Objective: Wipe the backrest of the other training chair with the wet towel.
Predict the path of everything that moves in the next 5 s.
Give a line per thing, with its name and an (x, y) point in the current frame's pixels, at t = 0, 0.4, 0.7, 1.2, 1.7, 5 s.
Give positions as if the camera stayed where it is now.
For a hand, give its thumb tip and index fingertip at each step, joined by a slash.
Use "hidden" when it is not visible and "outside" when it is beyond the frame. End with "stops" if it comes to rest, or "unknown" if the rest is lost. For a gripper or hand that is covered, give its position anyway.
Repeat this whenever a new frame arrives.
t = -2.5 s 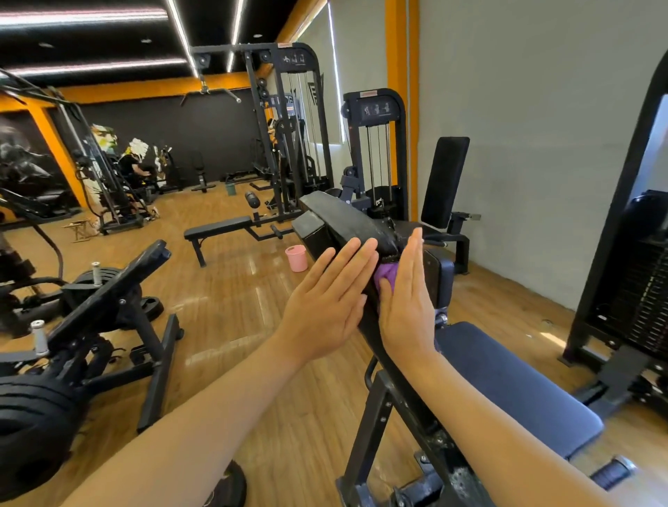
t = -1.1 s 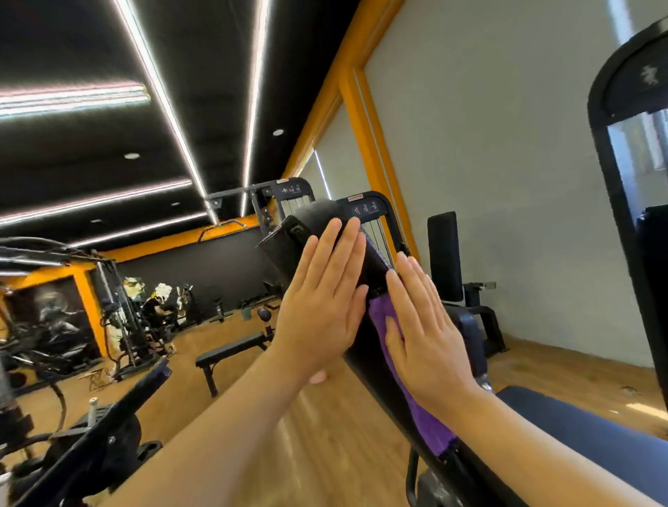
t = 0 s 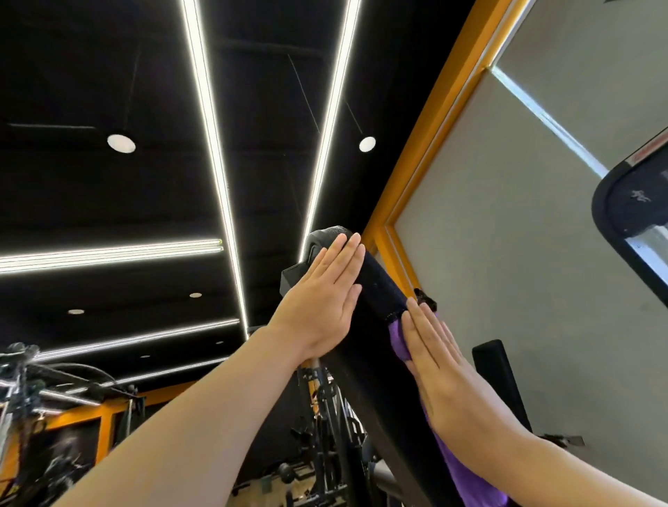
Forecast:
purple towel: (436, 423) (438, 427) (436, 434) (466, 474) (454, 468) outside
left hand: (359, 285)/(362, 241) (361, 285)/(360, 242) (384, 299)/(360, 244) (414, 314)/(360, 248) (413, 319)/(370, 259) (469, 361)/(408, 296)
right hand: (408, 366)/(402, 308) (411, 368)/(392, 312) (399, 367)/(401, 318) (429, 382)/(436, 325) (442, 395)/(451, 330) outside/(509, 448)

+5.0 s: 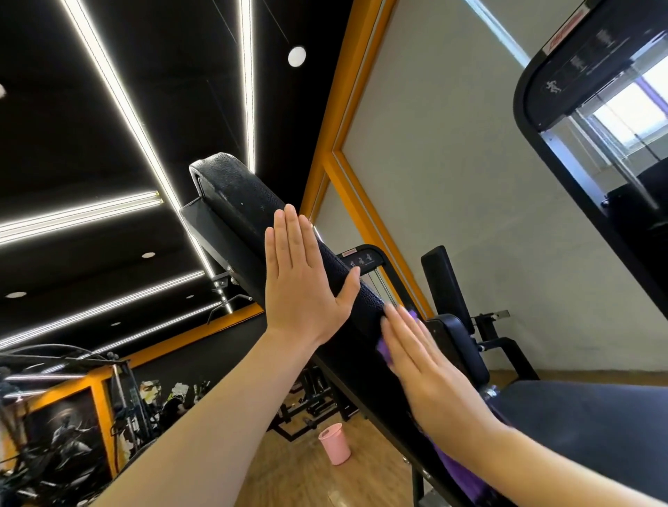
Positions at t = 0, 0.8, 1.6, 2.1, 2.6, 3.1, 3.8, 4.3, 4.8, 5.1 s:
purple towel: (426, 418) (479, 480) outside outside outside outside (521, 494) outside outside outside
left hand: (354, 262)/(296, 213) (386, 298)/(348, 253) (391, 296)/(347, 251) (391, 297)/(349, 253) (392, 299)/(349, 256) (393, 301)/(353, 259) (390, 308)/(356, 263) (412, 431)/(387, 370) outside/(329, 492) (234, 474)/(236, 473)
right hand: (408, 375)/(387, 324) (449, 419)/(431, 369) (512, 484)/(505, 427) (531, 505)/(533, 447) outside/(536, 452) (515, 481)/(507, 427) outside/(496, 435) outside/(491, 441) outside/(397, 478) (368, 480)/(323, 452)

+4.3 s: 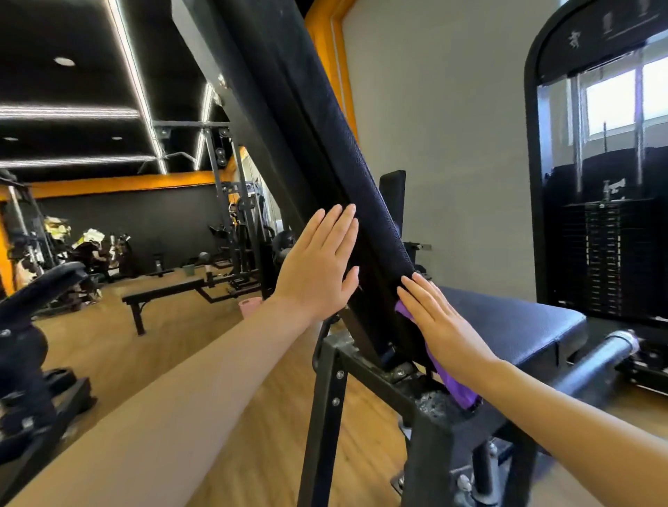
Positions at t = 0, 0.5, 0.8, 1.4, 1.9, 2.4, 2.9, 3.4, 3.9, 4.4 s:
purple towel: (438, 361) (392, 348) (349, 294) (240, 102) (46, 174) (96, 231) (184, 228) (259, 230) (308, 224) (335, 198)
left hand: (355, 262)/(348, 219) (279, 311)/(275, 293) (212, 245)/(205, 255) (75, 83)/(77, 118) outside (57, 224)/(67, 230) (163, 228)/(169, 228) (253, 221)/(263, 221) (312, 212)/(324, 210) (355, 197)/(371, 193)
right hand: (423, 336)/(402, 288) (360, 324)/(332, 291) (314, 281)/(284, 257) (161, 76)/(174, 115) (3, 150)/(39, 169) (77, 213)/(95, 223) (188, 217)/(186, 221) (263, 229)/(266, 223) (317, 228)/(319, 208) (347, 187)/(357, 186)

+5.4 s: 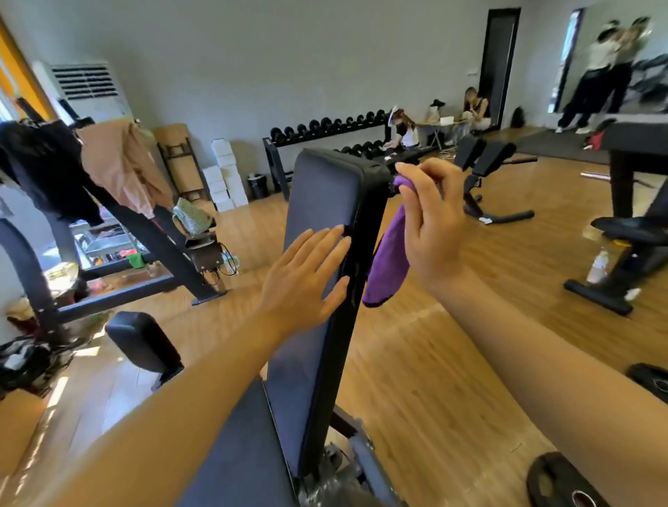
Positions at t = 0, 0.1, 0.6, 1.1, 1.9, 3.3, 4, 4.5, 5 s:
purple towel: (389, 251) (379, 236) (351, 279) (346, 295) (351, 262) (360, 301) (348, 352) (336, 373) (351, 380)
left hand: (344, 271)/(341, 236) (343, 249)/(339, 213) (345, 227)/(348, 186) (344, 228)/(350, 186) (344, 230)/(350, 189) (350, 240)/(365, 194) (358, 244)/(374, 205) (356, 244)/(370, 204) (363, 252)/(370, 211)
right hand: (410, 178)/(406, 162) (396, 163)/(392, 149) (358, 230)/(380, 194) (353, 251)/(369, 218) (366, 211)/(392, 176) (356, 251)/(375, 214) (335, 315)/(343, 289) (322, 329)/(328, 317) (334, 339)/(322, 340)

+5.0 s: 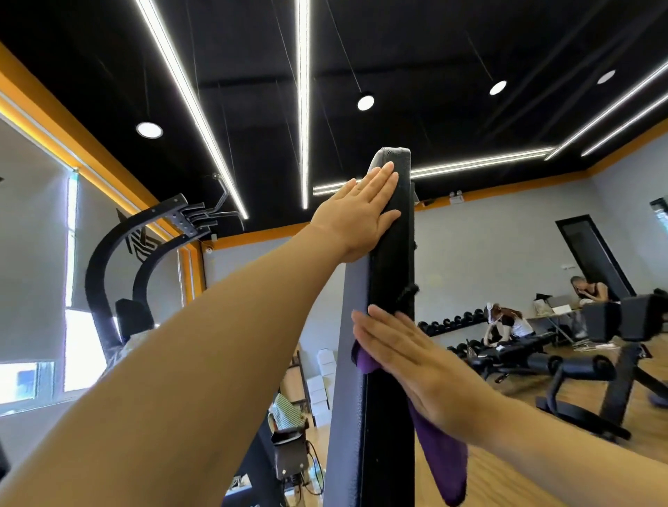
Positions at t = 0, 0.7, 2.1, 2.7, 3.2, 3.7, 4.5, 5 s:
purple towel: (428, 429) (386, 450) outside outside outside outside outside outside
left hand: (394, 208)/(391, 167) (391, 277)/(402, 232) (403, 301)/(395, 244) (400, 314)/(393, 264) (402, 378)/(390, 317) (400, 394)/(388, 331) (387, 393)/(385, 336) (371, 423)/(373, 366)
right hand: (389, 355)/(360, 317) (373, 353)/(391, 306) (375, 447)/(380, 388) (379, 477)/(390, 417) outside/(385, 476) outside outside outside/(382, 497)

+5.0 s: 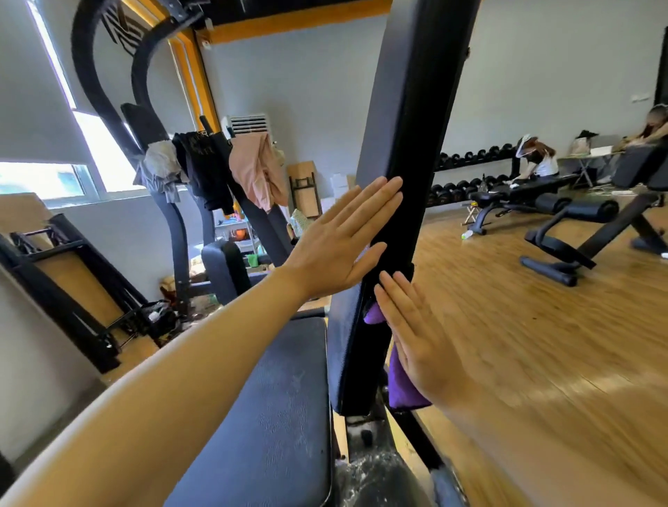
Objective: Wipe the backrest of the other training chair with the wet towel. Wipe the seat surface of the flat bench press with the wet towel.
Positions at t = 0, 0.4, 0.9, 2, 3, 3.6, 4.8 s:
purple towel: (398, 366) (440, 355) (537, 278) hidden outside outside hidden
left hand: (382, 236)/(391, 191) (363, 247)/(378, 206) (369, 229)/(385, 230) unknown
right hand: (392, 319)/(381, 285) (412, 285)/(386, 289) (453, 210)/(461, 231) unknown

